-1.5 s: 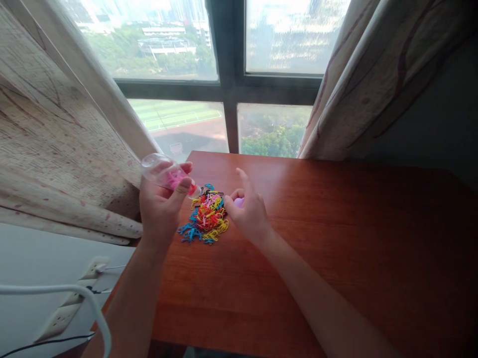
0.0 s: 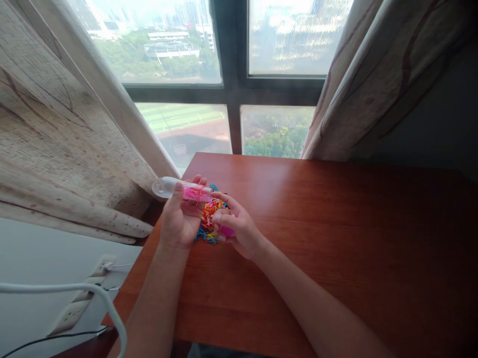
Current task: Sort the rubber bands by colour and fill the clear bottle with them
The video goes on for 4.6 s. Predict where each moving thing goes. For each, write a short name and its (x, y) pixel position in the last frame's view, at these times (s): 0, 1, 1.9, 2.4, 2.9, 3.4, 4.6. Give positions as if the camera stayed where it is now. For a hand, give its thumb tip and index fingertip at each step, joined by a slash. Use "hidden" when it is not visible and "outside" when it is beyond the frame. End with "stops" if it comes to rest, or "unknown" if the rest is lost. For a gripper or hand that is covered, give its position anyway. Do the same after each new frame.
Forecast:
clear plastic bottle: (181, 190) (178, 188) (183, 189) (200, 196) (182, 192) (189, 188) (183, 188)
pink bottle cap with loop: (227, 231) (233, 217) (230, 223) (224, 229) (231, 221) (235, 217) (236, 217)
left hand: (181, 181)/(189, 182) (195, 187)/(189, 183) (191, 185)/(192, 182) (200, 189)/(205, 188) (188, 186)/(188, 184) (207, 190)/(196, 180) (206, 191)/(195, 181)
right hand: (214, 219)/(209, 194) (217, 219)/(216, 201) (214, 225)/(208, 201) (209, 232)/(200, 199) (213, 223)/(212, 206) (222, 217)/(218, 207) (223, 217)/(218, 207)

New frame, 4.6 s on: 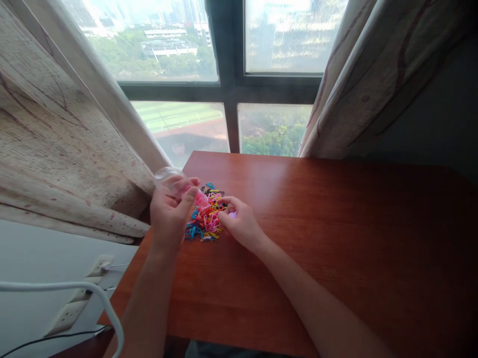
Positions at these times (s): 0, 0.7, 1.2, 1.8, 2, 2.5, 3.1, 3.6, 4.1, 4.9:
clear plastic bottle: (178, 186) (179, 187) (177, 186) (182, 187) (201, 192) (216, 198) (210, 169) (208, 175) stops
pink bottle cap with loop: (232, 215) (230, 215) (230, 216) (234, 209) (239, 196) (248, 203) (238, 179) (234, 179) stops
pile of colourful rubber bands: (206, 216) (206, 216) (206, 216) (206, 216) (206, 216) (206, 216) (206, 216) (206, 216) (206, 216) (213, 207)
left hand: (202, 189)/(190, 179) (197, 189)/(185, 180) (196, 187)/(187, 179) (184, 186)/(175, 183) (201, 191)/(191, 184) (222, 205)/(203, 186) (207, 170)/(200, 164) (201, 175)/(195, 162) (296, 223)/(304, 226) (218, 214)/(213, 203)
right hand: (219, 215)/(215, 205) (218, 215)/(213, 206) (217, 214)/(214, 204) (227, 203)/(226, 194) (233, 195)/(234, 186) (248, 187)/(239, 202) (237, 184)/(235, 174) (253, 190)/(251, 177) (289, 221)/(283, 215) (284, 223)/(273, 221)

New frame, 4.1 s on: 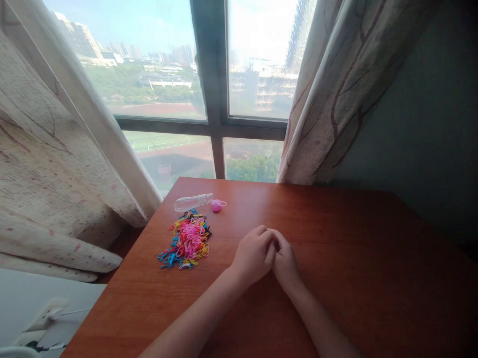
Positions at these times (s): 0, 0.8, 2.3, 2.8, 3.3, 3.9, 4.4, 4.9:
left hand: (271, 247)/(277, 250) (200, 241)/(196, 230) (261, 255)/(267, 249) stops
right hand: (265, 245)/(260, 239) (261, 248)/(251, 246) (267, 248)/(255, 241) stops

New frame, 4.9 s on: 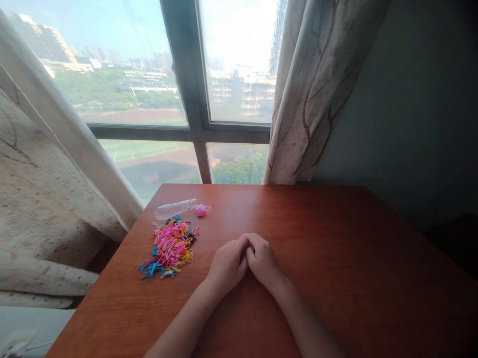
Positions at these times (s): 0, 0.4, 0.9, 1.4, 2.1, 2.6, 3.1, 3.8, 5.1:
pile of colourful rubber bands: (172, 248) (172, 248) (172, 248) (172, 248) (172, 248) (172, 248) (172, 248) (173, 248) (214, 252)
left hand: (245, 255)/(252, 249) (245, 255)/(252, 249) (245, 256)/(252, 249) (245, 255)/(252, 249) (245, 255)/(252, 249) (245, 255)/(252, 249) (245, 256)/(252, 250) (161, 230)/(160, 225) (214, 241)/(218, 238)
right hand: (251, 250)/(239, 244) (251, 250)/(239, 245) (251, 249)/(239, 245) (251, 250)/(239, 245) (251, 250)/(238, 245) (251, 250)/(239, 245) (250, 249)/(238, 246) (194, 250)/(194, 236) (220, 235)/(214, 239)

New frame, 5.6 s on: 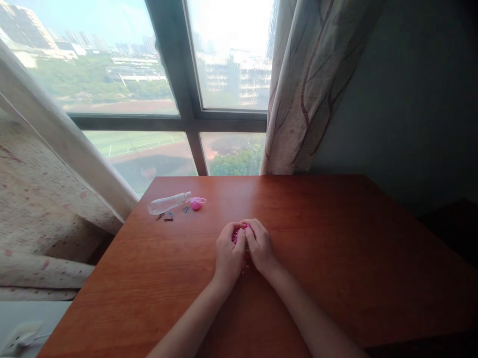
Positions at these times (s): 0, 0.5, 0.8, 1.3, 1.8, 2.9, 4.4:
pile of colourful rubber bands: (240, 245) (246, 258) (239, 257) (244, 261) (244, 263) (239, 268) (239, 268)
left hand: (243, 230)/(247, 230) (244, 242)/(248, 240) (237, 248)/(232, 232) (225, 247)/(226, 235) (242, 246)/(242, 230) (172, 231)/(175, 224) (192, 224)/(194, 217)
right hand: (249, 228)/(240, 228) (254, 232)/(247, 237) (250, 245)/(243, 228) (266, 237)/(256, 224) (248, 237)/(235, 230) (261, 227)/(251, 231) (256, 230)/(247, 239)

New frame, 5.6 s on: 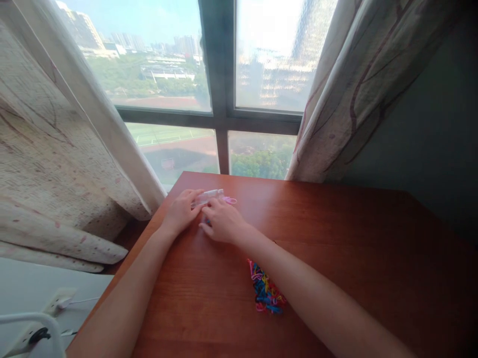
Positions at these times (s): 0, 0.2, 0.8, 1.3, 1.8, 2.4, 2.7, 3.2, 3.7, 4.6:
clear plastic bottle: (205, 199) (205, 199) (211, 199) (225, 205) (224, 204) (248, 207) (262, 209) (262, 211) (257, 213) (260, 214)
pink bottle cap with loop: (226, 201) (226, 201) (226, 205) (244, 211) (248, 210) (263, 211) (283, 213) (284, 216) (284, 214) (283, 208)
small bunch of black and blue rubber bands: (208, 222) (206, 220) (242, 264) (242, 264) (242, 264) hidden hidden hidden hidden hidden
blue rubber band: (225, 217) (225, 217) (225, 217) (225, 217) (228, 238) (240, 264) stops
left hand: (200, 204)/(204, 192) (201, 204)/(204, 192) (207, 206)/(209, 193) (219, 212)/(223, 198) (219, 212)/(223, 199) (241, 216)/(246, 201) (257, 217)/(260, 200) (255, 222)/(254, 203) (246, 222)/(248, 201) (249, 222)/(249, 206)
right hand: (201, 224)/(204, 215) (207, 222)/(203, 219) (233, 208)/(233, 207) (241, 211)/(240, 208) (227, 238)/(227, 239) (261, 212)/(259, 193) (279, 214)/(281, 199) (285, 221)/(287, 204) (291, 221)/(289, 204) (285, 212)/(283, 202)

